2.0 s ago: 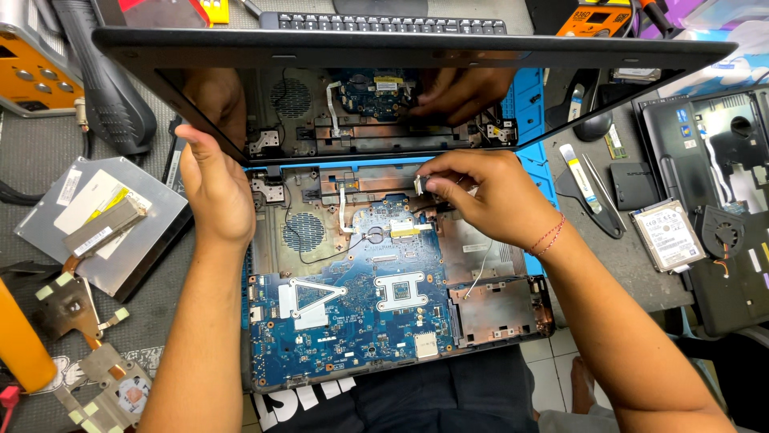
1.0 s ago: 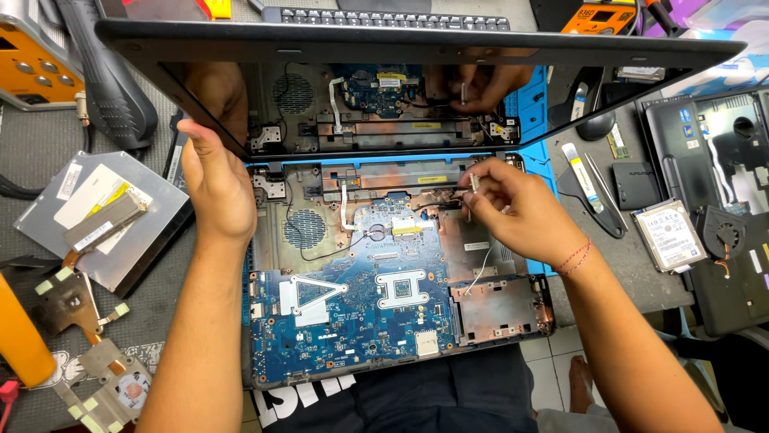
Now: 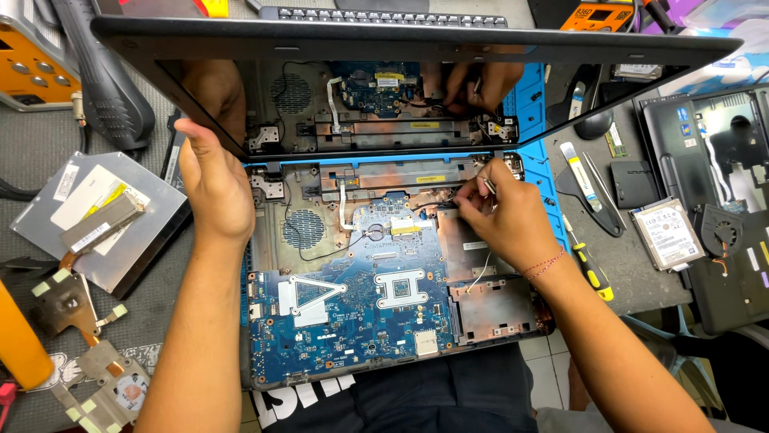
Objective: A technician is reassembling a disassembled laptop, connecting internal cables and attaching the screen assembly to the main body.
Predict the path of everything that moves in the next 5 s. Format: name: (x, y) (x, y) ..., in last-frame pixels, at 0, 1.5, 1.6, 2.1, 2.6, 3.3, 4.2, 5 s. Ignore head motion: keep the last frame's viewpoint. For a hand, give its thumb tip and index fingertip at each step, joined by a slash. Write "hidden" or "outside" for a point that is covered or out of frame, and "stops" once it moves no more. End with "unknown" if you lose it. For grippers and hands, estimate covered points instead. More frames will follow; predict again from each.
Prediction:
gray display cable with connector: (487, 192) (478, 207) (489, 209) (430, 200) (439, 208) (464, 173) (458, 173) (417, 206)
right hand: (464, 202)/(484, 196) (461, 210)/(460, 188) (464, 206)/(472, 187) (452, 195)/(449, 197) (462, 212)/(458, 214) (465, 188)/(466, 183) (453, 184)/(454, 175) (434, 200)/(429, 203)

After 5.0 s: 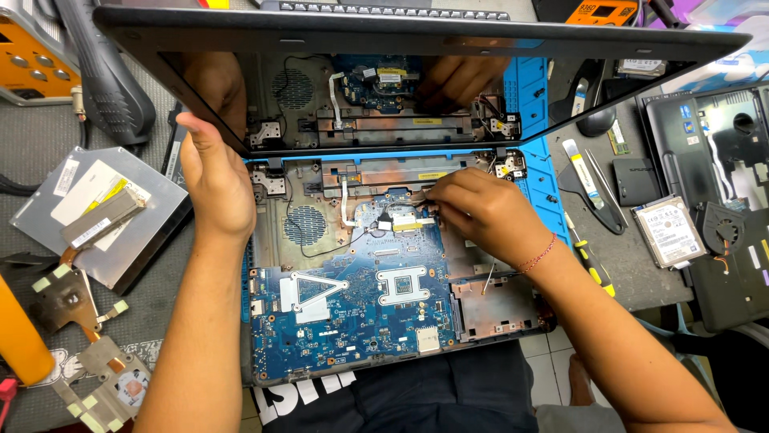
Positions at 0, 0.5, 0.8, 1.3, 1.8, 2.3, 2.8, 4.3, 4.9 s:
gray display cable with connector: (421, 203) (421, 181) (428, 201) (423, 200) (434, 213) (434, 213) (444, 216) (444, 230) (456, 232)
right hand: (438, 198)/(433, 200) (452, 190)/(448, 182) (452, 190)/(451, 189) (451, 188)/(451, 192) (453, 195)/(452, 188) (453, 190)/(452, 182) (455, 186)/(454, 186) (452, 201)/(458, 197) (452, 200)/(454, 200)

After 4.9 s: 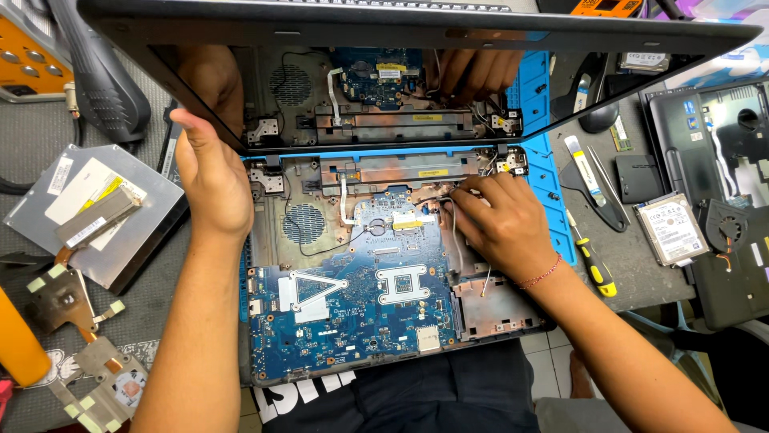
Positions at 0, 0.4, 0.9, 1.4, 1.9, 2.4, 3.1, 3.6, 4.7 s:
gray display cable with connector: (455, 231) (449, 224) (461, 232) (461, 233) (458, 233) (458, 232) (457, 234) (473, 252) (453, 195)
right hand: (451, 199)/(453, 198) (458, 205)/(453, 198) (483, 191)/(477, 180) (485, 194)/(476, 190) (481, 197)/(477, 189) (478, 197)/(470, 189) (458, 208)/(454, 194) (455, 190)/(450, 188) (456, 191)/(453, 192)

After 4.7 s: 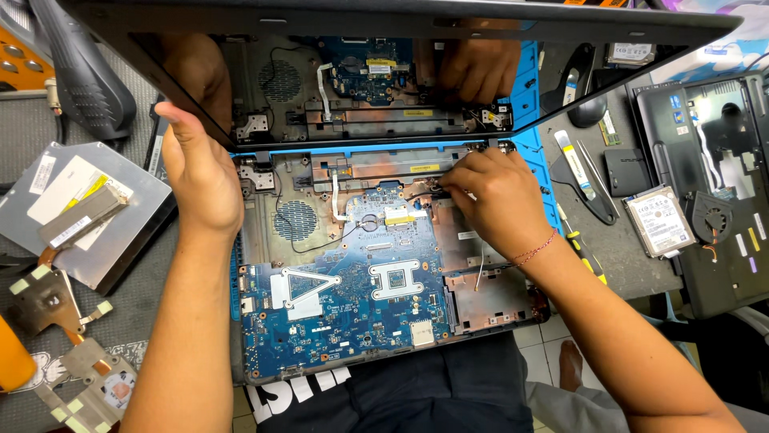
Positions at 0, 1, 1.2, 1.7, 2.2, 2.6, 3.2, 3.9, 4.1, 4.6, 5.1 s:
gray display cable with connector: (447, 189) (443, 187) (448, 186) (442, 189) (443, 189) (455, 188) (450, 189) (482, 193) (478, 195) (460, 217) (450, 232)
left hand: (171, 121)/(202, 131) (164, 118)/(198, 130) (164, 117)/(198, 130) (165, 115)/(201, 131) (159, 113)/(197, 130) (162, 115)/(198, 133) (159, 115)/(198, 136) (164, 113)/(187, 151) (166, 113)/(189, 149) (166, 114)/(199, 133) (173, 126)/(199, 84)
right hand: (449, 185)/(447, 186) (454, 191)/(446, 190) (453, 186)/(448, 183) (452, 186)/(449, 189) (452, 195)/(448, 196) (457, 189)/(455, 187) (457, 190)/(456, 196) (506, 200)/(508, 179) (503, 203)/(501, 198) (462, 229)/(474, 219) (451, 229)/(457, 218)

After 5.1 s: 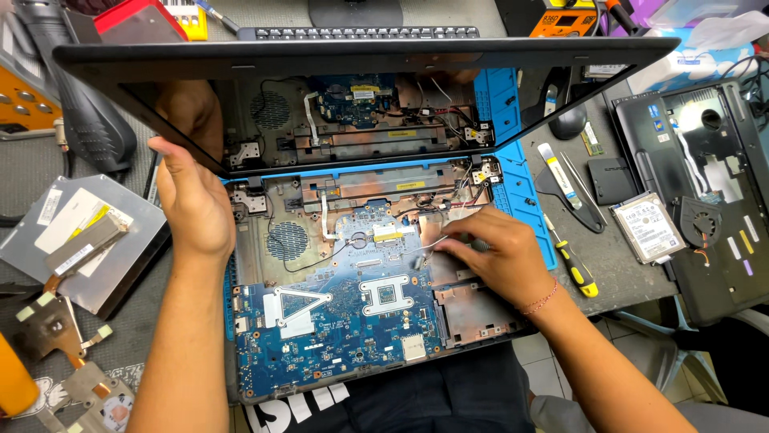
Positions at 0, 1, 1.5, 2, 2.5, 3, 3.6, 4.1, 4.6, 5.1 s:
black laptop screen assembly: (364, 105) (358, 99) (354, 93) (364, 98) stops
gray display cable with connector: (434, 244) (418, 257) (413, 219) (436, 184) (436, 176) (422, 190) (424, 194) (423, 190) (420, 234) (424, 218)
left hand: (167, 155)/(192, 115) (154, 145)/(194, 146) (153, 143)/(179, 157) (156, 144)/(183, 96) (154, 146)/(187, 105) (156, 143)/(187, 92) (156, 144)/(188, 92) (157, 144)/(199, 92) (156, 143)/(194, 94) (155, 144)/(189, 90)
right hand: (434, 241)/(439, 231) (425, 279)/(417, 257) (411, 237)/(408, 219) (427, 186)/(428, 181) (436, 172)/(445, 174) (427, 177)/(441, 180) (425, 186)/(443, 190) (423, 189)/(443, 185) (452, 189)/(442, 177) (436, 197)/(434, 193)

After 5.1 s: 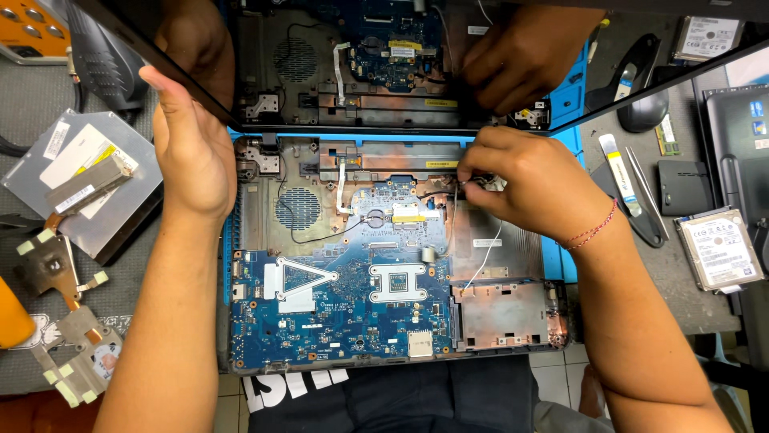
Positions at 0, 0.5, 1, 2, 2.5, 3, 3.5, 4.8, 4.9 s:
gray display cable with connector: (454, 204) (463, 159) (477, 155) (428, 170) (430, 171) (439, 191) (442, 190) stops
right hand: (472, 183)/(469, 178) (483, 149)/(495, 149) (505, 136)/(509, 138) (472, 189)/(473, 191) (491, 169)/(485, 140) (492, 175)/(492, 173) (499, 182)/(502, 180) (501, 177)/(499, 169) (502, 176)/(500, 169)

